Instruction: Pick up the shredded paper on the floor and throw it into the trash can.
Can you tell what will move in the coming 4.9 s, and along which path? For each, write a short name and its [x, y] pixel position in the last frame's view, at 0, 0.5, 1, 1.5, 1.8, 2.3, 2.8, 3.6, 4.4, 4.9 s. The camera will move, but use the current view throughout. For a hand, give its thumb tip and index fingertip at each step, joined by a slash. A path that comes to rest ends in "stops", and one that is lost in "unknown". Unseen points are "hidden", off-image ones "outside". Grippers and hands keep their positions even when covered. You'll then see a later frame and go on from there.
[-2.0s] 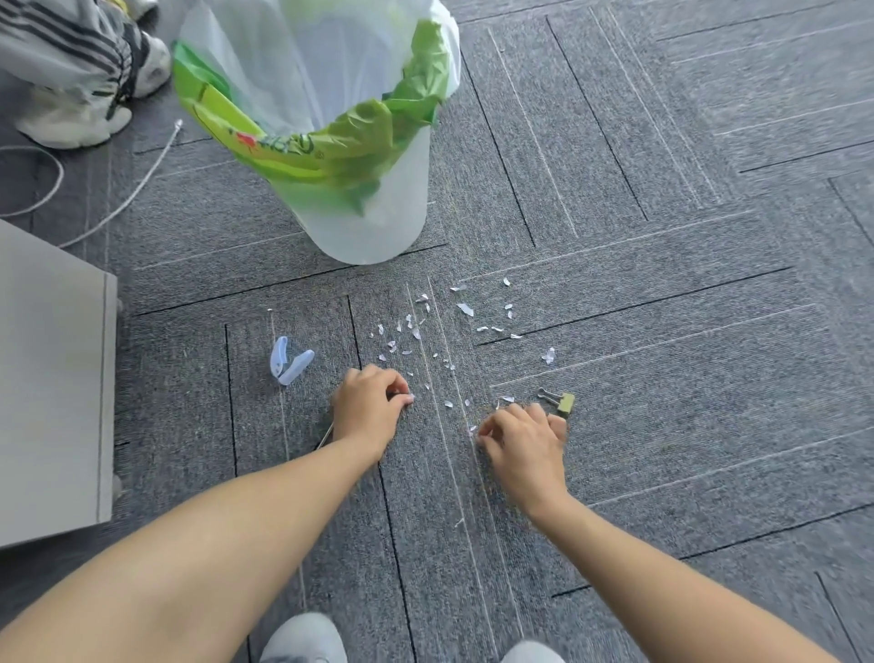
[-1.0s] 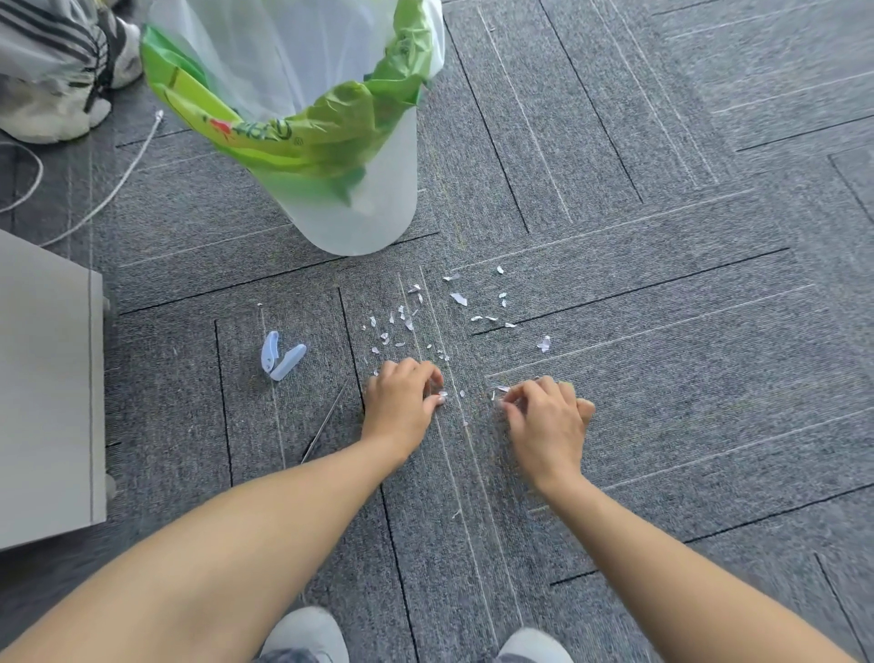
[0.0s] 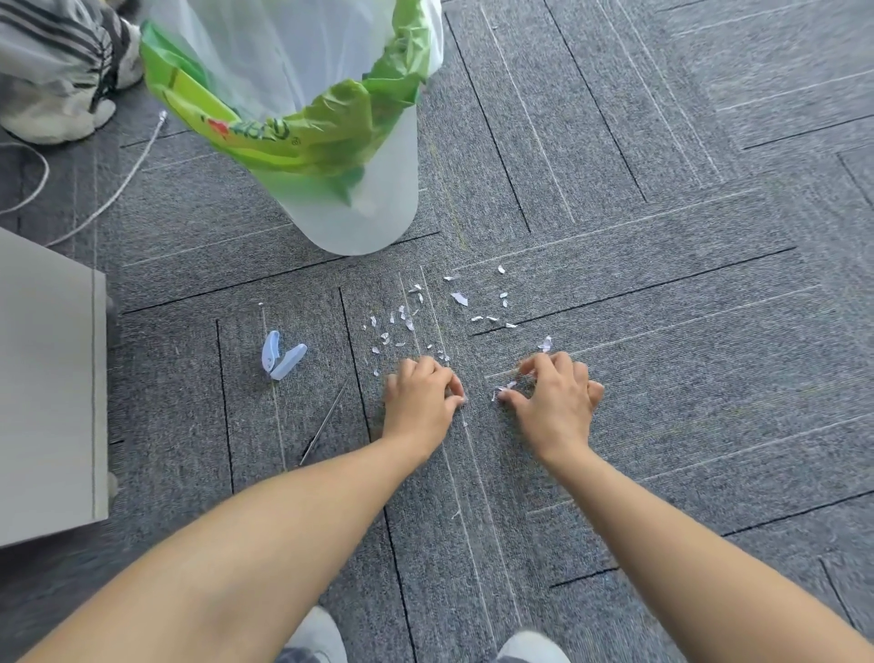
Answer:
pinch of white paper scraps: [462, 401] [465, 397] [462, 398] [465, 429] [467, 426] [466, 429] [426, 395] [444, 361] hidden hidden
crumpled white paper scraps: [546, 343] [546, 343] [546, 343] [546, 343] [546, 343] [545, 346] [544, 343] [527, 350] hidden hidden
left hand: [468, 390]/[461, 390] [472, 392]/[464, 386] [464, 392]/[460, 390] [472, 420]/[465, 420] [475, 420]/[464, 409] [473, 420]/[465, 418] [427, 388]/[425, 388] [448, 352]/[438, 348] [452, 344]/[449, 343] [293, 24]/[284, 25]
right hand: [499, 386]/[519, 369] [501, 384]/[511, 382] [493, 401]/[501, 399] [488, 397]/[494, 390] [490, 394]/[495, 392] [545, 353]/[553, 355] [534, 347]/[550, 336] [527, 350]/[527, 348] [496, 352]/[499, 350] outside

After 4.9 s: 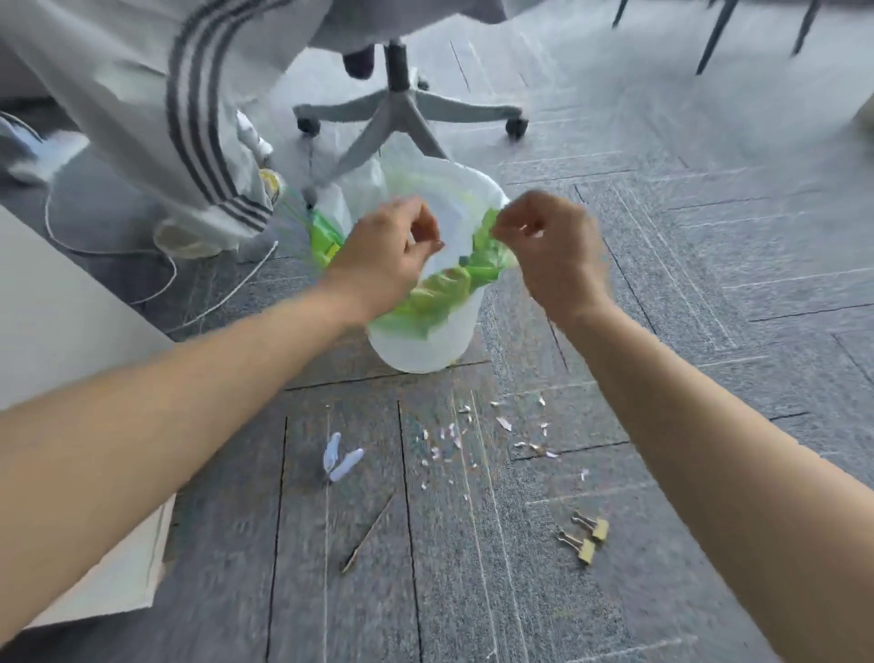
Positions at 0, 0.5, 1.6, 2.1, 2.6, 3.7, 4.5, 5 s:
left hand: [438, 242]/[432, 241] [405, 246]/[391, 241] [432, 462]/[427, 455] [432, 459]/[425, 460] [434, 482]/[425, 478] [426, 470]/[417, 461] [430, 478]/[423, 470] [431, 478]/[427, 475]
right hand: [494, 228]/[496, 225] [432, 233]/[443, 235] [458, 494]/[462, 488] [461, 491]/[465, 490] [449, 478]/[454, 477] [453, 474]/[451, 474] [452, 466]/[453, 466] [444, 456]/[451, 447]

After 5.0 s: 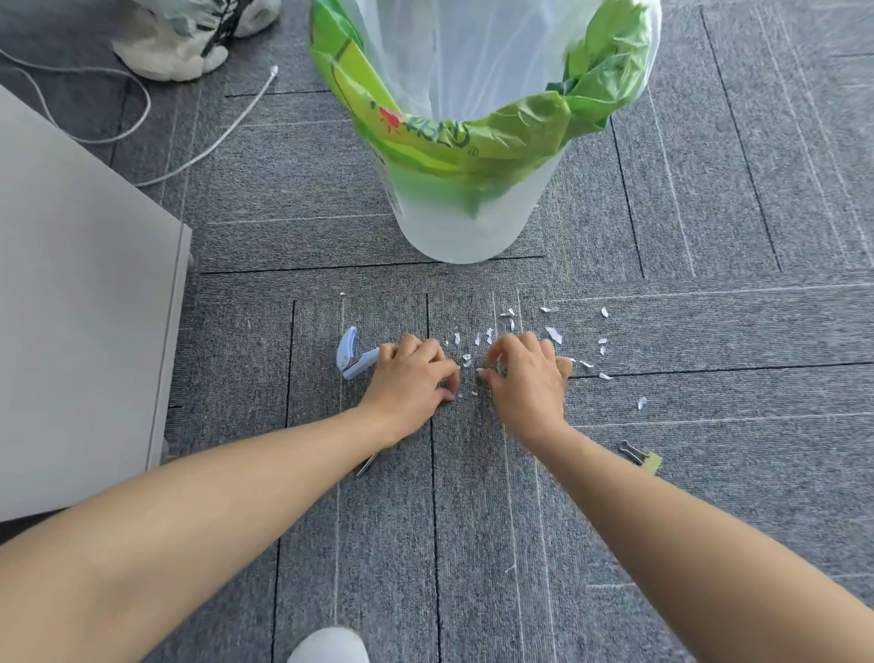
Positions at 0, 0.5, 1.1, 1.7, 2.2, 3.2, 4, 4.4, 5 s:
small white paper scraps: [467, 360] [467, 360] [468, 360] [468, 358] [477, 342] [471, 338] hidden hidden hidden
left hand: [461, 390]/[456, 386] [466, 363]/[461, 361] [471, 359]/[465, 355] [475, 355]/[467, 350] [485, 337]/[477, 325] [477, 333]/[469, 333] outside/[451, 2] [448, 2]/[452, 34] [444, 310]/[458, 298]
right hand: [478, 366]/[487, 357] [497, 359]/[501, 358] [493, 349]/[500, 326] [487, 342]/[490, 321] [487, 333]/[492, 328] [503, 334]/[502, 333] outside/[540, 12] [547, 5]/[532, 32] [506, 324]/[502, 316]

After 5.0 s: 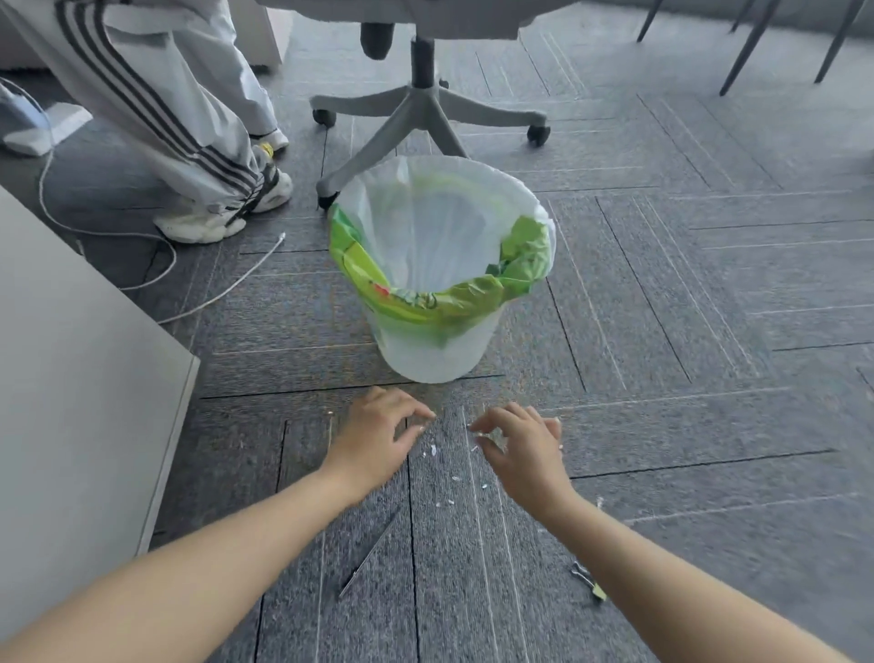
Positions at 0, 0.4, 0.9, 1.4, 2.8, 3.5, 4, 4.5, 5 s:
white paper shred: [473, 424] [473, 424] [473, 424] [474, 426] [474, 449] [482, 436] hidden hidden hidden
left hand: [422, 425]/[433, 414] [430, 448]/[434, 432] [443, 451]/[441, 438] [446, 454]/[440, 440] [464, 470]/[452, 466] [467, 475]/[460, 465] [464, 468]/[457, 467] [445, 445]/[440, 444] [441, 223]/[440, 234]
right hand: [474, 434]/[470, 427] [476, 436]/[473, 434] [479, 436]/[478, 402] [473, 431]/[473, 416] [473, 444]/[477, 441] [477, 433]/[486, 428] [479, 429]/[477, 431] [467, 425]/[471, 426] [471, 235]/[462, 234]

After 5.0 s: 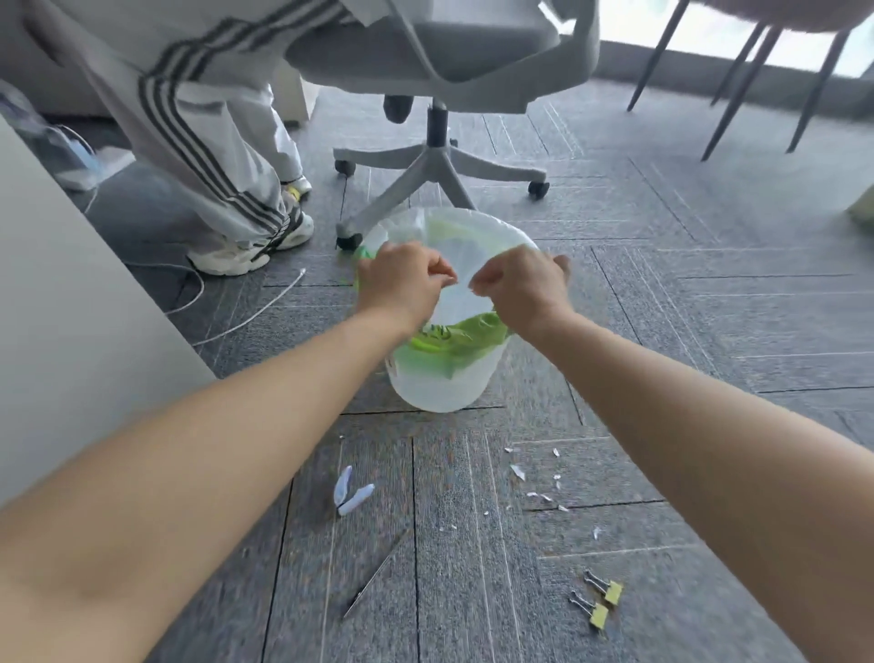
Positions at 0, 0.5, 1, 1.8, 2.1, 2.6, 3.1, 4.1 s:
left hand: [455, 266]/[454, 276] [494, 312]/[505, 289] [452, 509]/[455, 501] [450, 523]/[443, 520] [445, 515]/[439, 514] [495, 512]/[487, 510] [498, 512]/[488, 498] [479, 475]/[471, 472]
right hand: [480, 277]/[472, 276] [507, 314]/[505, 307] [502, 512]/[501, 510] [449, 520]/[455, 517] [454, 519]/[455, 516] [517, 512]/[519, 514] [504, 503]/[512, 500] [513, 450]/[513, 450]

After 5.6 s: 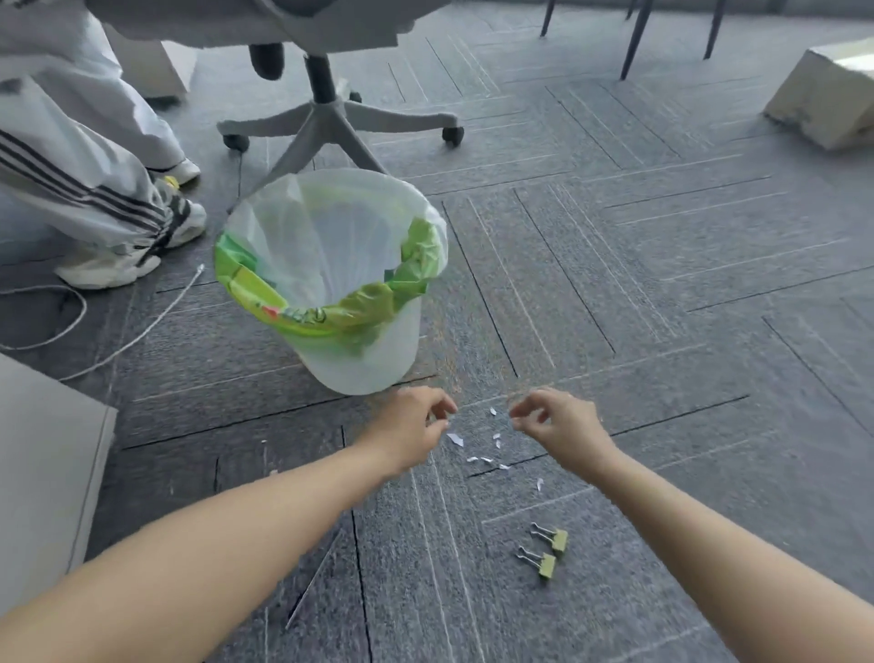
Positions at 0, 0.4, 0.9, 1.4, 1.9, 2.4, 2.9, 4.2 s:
left hand: [449, 422]/[456, 415] [464, 458]/[466, 452] [478, 463]/[470, 452] [480, 455]/[471, 453] [474, 447]/[469, 448] [366, 321]/[357, 316] [318, 249]/[326, 233] [453, 419]/[449, 411]
right hand: [509, 423]/[510, 421] [510, 474]/[512, 466] [497, 466]/[507, 459] [499, 468]/[506, 468] [500, 461]/[505, 458] [376, 279]/[385, 274] [355, 237]/[356, 240] [482, 458]/[487, 450]

